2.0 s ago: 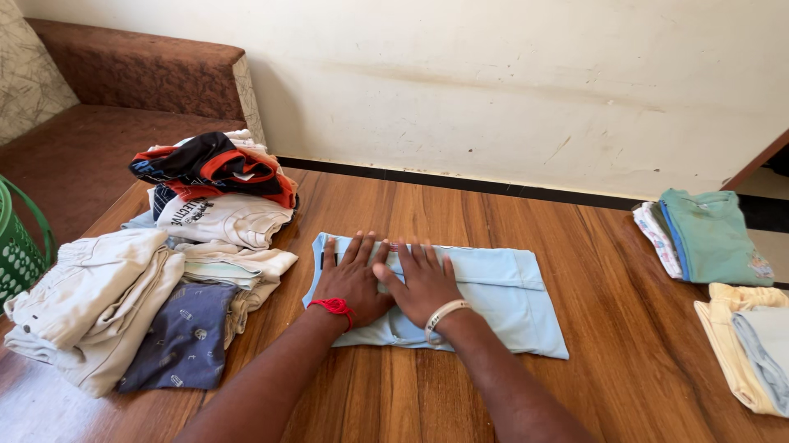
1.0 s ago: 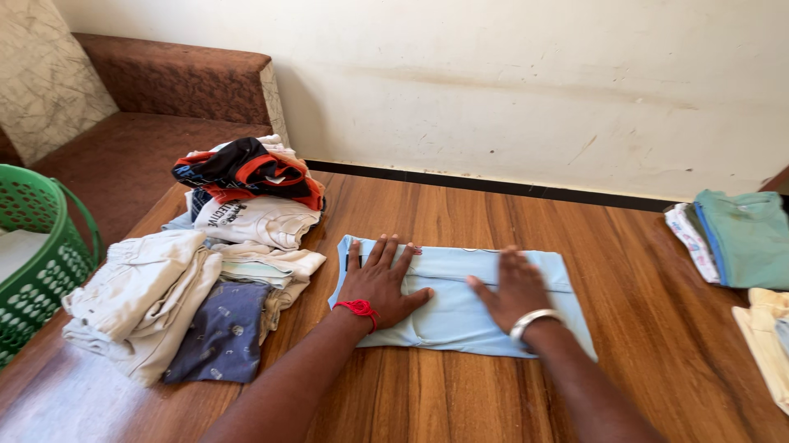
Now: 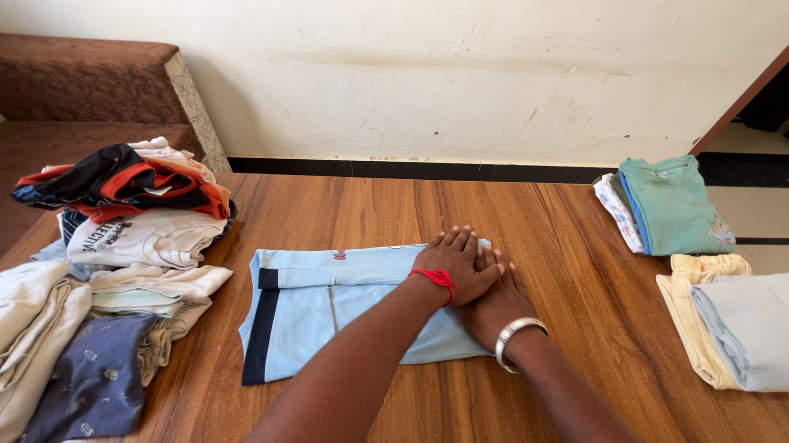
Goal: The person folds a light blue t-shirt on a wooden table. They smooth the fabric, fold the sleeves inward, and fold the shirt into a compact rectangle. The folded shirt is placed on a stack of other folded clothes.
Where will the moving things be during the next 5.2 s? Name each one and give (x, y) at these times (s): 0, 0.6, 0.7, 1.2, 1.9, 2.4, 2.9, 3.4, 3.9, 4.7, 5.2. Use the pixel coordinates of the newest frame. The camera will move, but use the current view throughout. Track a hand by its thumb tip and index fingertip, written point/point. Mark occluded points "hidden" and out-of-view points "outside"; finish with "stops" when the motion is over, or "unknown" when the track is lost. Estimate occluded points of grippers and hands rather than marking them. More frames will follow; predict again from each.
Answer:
light blue t-shirt: (374, 308) (374, 308) (374, 308) (374, 308) (374, 308) (374, 308) (374, 308) (374, 308) (372, 319) (383, 293) (393, 281)
left hand: (498, 268)/(473, 230) (484, 261)/(481, 237) (489, 260)/(474, 232) (396, 268)/(368, 227) (359, 276)/(356, 241) (375, 269)/(373, 234) (364, 277)/(334, 240) (322, 280)/(291, 243) (295, 384)/(300, 345) (282, 332)/(291, 308) (282, 290)/(287, 275)
right hand: (453, 289)/(477, 244) (473, 293)/(486, 254) (467, 291)/(481, 255) (468, 291)/(483, 252) (336, 271)/(364, 238) (430, 269)/(462, 237) (428, 267)/(460, 233) (424, 273)/(454, 233) (321, 376)/(321, 343) (493, 314)/(494, 304) (511, 284)/(520, 282)

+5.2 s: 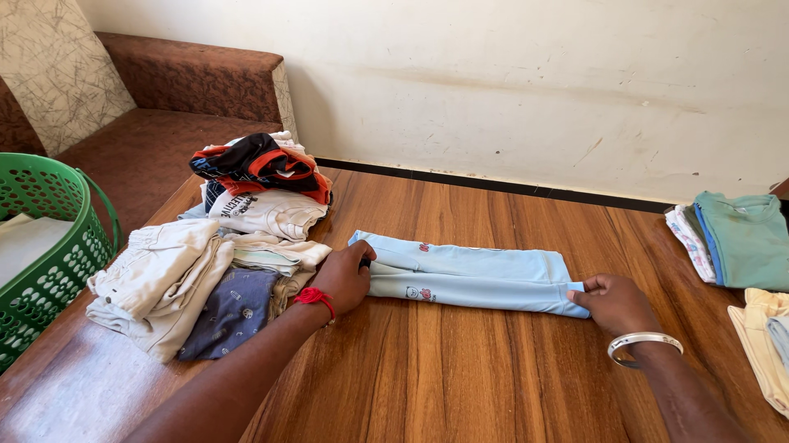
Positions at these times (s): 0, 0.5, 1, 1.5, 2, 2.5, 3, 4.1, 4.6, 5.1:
left hand: (365, 269)/(369, 257) (371, 257)/(378, 251) (373, 253)/(377, 252) (391, 261)/(384, 254) (400, 241)/(397, 241) (402, 229)/(389, 221) (371, 272)/(366, 269) (364, 259)/(363, 256) (429, 268)/(428, 238) (423, 263)/(409, 230)
right hand: (572, 295)/(580, 296) (555, 283)/(554, 274) (548, 282)/(547, 274) (547, 280)/(547, 272) (536, 250)/(540, 252) (536, 244)/(555, 249) (552, 298)/(558, 293) (572, 281)/(575, 273) (421, 261)/(429, 239) (536, 270)/(550, 246)

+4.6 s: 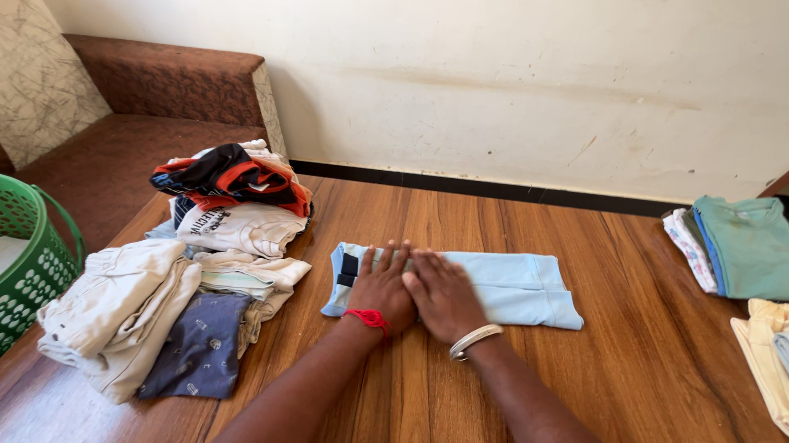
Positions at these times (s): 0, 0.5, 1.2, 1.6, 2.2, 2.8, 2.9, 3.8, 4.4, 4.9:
left hand: (418, 284)/(417, 251) (411, 279)/(397, 244) (402, 277)/(393, 247) (374, 258)/(353, 226) (414, 260)/(393, 227) (407, 279)/(371, 231) (403, 274)/(377, 225) (474, 298)/(467, 267) (518, 331)/(516, 329) (513, 317)/(518, 307)
right hand: (409, 277)/(418, 253) (530, 285)/(545, 258) (409, 278)/(434, 251) (490, 281)/(512, 252) (490, 284)/(511, 256) (405, 264)/(435, 229) (379, 273)/(408, 243) (566, 331)/(564, 304) (582, 316)/(576, 311) (521, 286)/(529, 262)

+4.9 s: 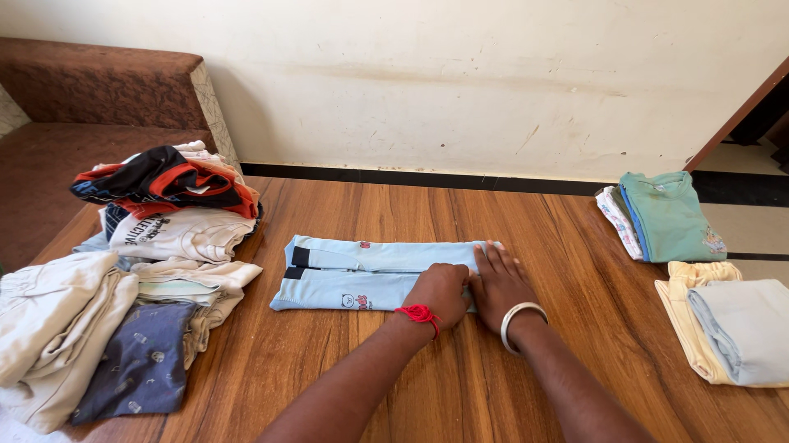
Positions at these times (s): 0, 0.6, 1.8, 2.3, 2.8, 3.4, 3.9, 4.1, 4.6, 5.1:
left hand: (465, 297)/(469, 286) (460, 284)/(437, 246) (332, 275)/(325, 239) (337, 274)/(319, 241) (331, 277)/(315, 243) (410, 296)/(410, 296) (385, 284)/(381, 274) (369, 256)/(352, 227) (367, 275)/(347, 240) (419, 233)/(431, 245)
right hand: (471, 267)/(477, 243) (467, 276)/(479, 246) (322, 265)/(348, 235) (430, 266)/(456, 237) (498, 264)/(511, 241) (455, 303)/(453, 287) (518, 297)/(516, 294) (501, 265)/(519, 281) (485, 250)/(508, 252) (445, 224)/(451, 244)

